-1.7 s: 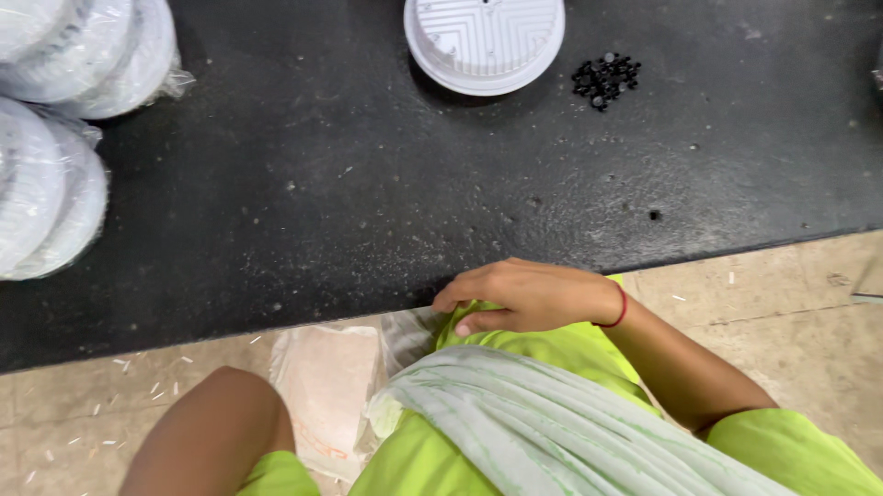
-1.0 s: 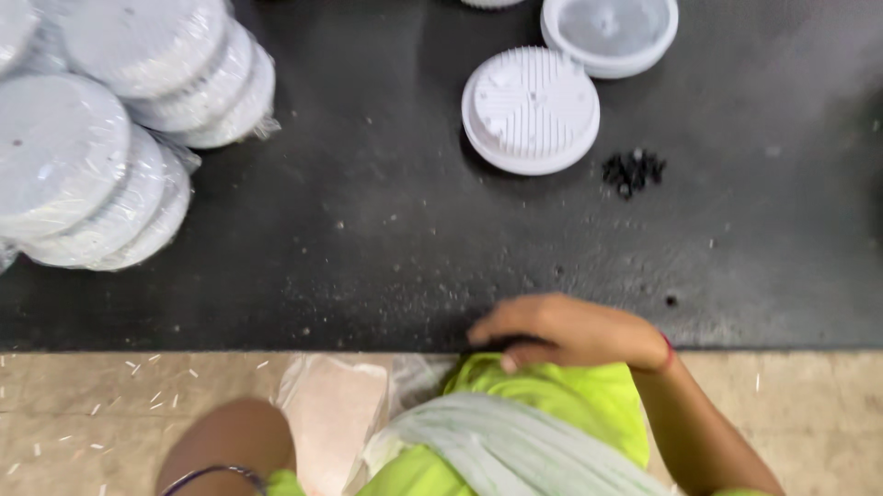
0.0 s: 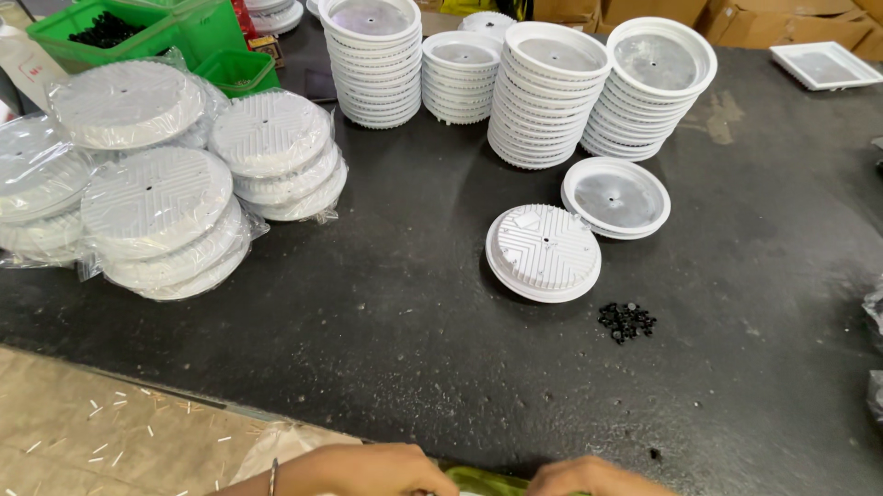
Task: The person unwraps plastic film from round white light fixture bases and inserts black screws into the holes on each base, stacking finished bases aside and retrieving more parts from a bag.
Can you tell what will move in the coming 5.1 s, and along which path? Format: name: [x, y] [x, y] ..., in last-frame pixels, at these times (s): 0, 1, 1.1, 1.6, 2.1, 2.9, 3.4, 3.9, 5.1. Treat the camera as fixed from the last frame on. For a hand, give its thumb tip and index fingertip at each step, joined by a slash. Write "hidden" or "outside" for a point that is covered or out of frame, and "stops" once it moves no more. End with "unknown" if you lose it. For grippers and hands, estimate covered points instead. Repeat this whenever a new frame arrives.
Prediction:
round white light fixture base: [545, 249] [544, 249] [544, 250] [498, 298] [482, 311] stops
round white light fixture base: [541, 296] [539, 298] [539, 299] [480, 357] hidden hidden hidden hidden hidden
left hand: outside [489, 223]/[484, 213] [490, 218]/[489, 211] [439, 269]/[443, 276] [455, 261]/[458, 264] [457, 260]/[458, 264] [458, 259]/[458, 264] stops
right hand: outside [585, 265]/[603, 255] [585, 267]/[603, 257] [548, 298]/[549, 274] [645, 296]/[646, 285] [633, 301]/[636, 296] [596, 299]/[594, 287] [582, 311]/[580, 295] [493, 312]/[486, 295]

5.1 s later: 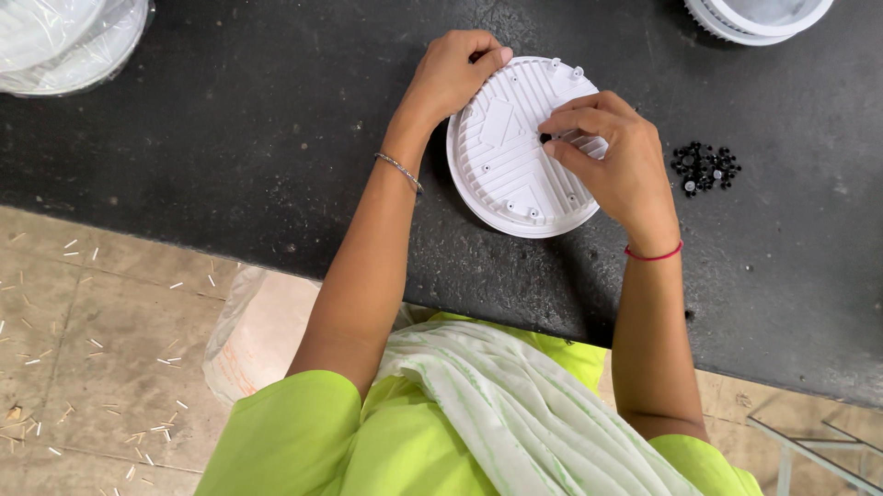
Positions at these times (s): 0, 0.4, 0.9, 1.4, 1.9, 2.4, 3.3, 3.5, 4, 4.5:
round white light fixture base: [534, 143] [534, 144] [532, 143] [535, 144] [569, 168] [830, 17] outside outside [768, 13] [768, 13]
small black screw plug: [545, 138] [545, 137] [543, 138] [542, 139] [579, 164] outside hidden hidden hidden hidden
left hand: [506, 54]/[497, 61] [505, 53]/[496, 64] [505, 53]/[498, 62] [490, 48]/[486, 51] [502, 101]/[489, 46] [481, 28]/[465, 17] [484, 15]/[471, 19] [483, 18]/[470, 21] [450, 69]/[460, 37] [459, 105]/[487, 87]
right hand: [551, 151]/[548, 126] [565, 153]/[557, 129] [575, 163]/[545, 145] [612, 161]/[580, 125] [651, 200]/[625, 179] [854, 82]/[873, 71] [753, 4]/outside [748, 6]/outside [646, 127]/[644, 94] [599, 188]/[592, 161]

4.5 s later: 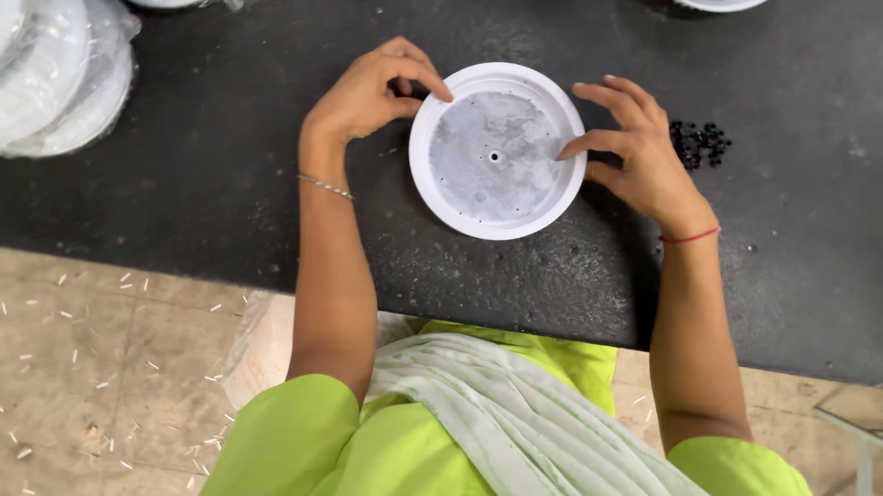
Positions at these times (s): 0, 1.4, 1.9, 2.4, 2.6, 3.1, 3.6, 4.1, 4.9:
round white light fixture base: [497, 152] [494, 111] [497, 111] stops
small black screw plug: hidden hidden hidden hidden hidden [604, 87] [506, 101] stops
left hand: [425, 114]/[448, 94] [434, 75]/[435, 55] [437, 73]/[437, 53] [438, 73]/[438, 52] [439, 73]/[439, 52] [443, 72]/[444, 56] stops
right hand: [577, 181]/[564, 154] [635, 131]/[686, 88] [662, 108]/[705, 62] [645, 113]/[655, 99] [640, 116]/[652, 100] [606, 101]/[611, 83] [513, 108]/[507, 87] [513, 110]/[506, 89] [533, 122]/[506, 106]

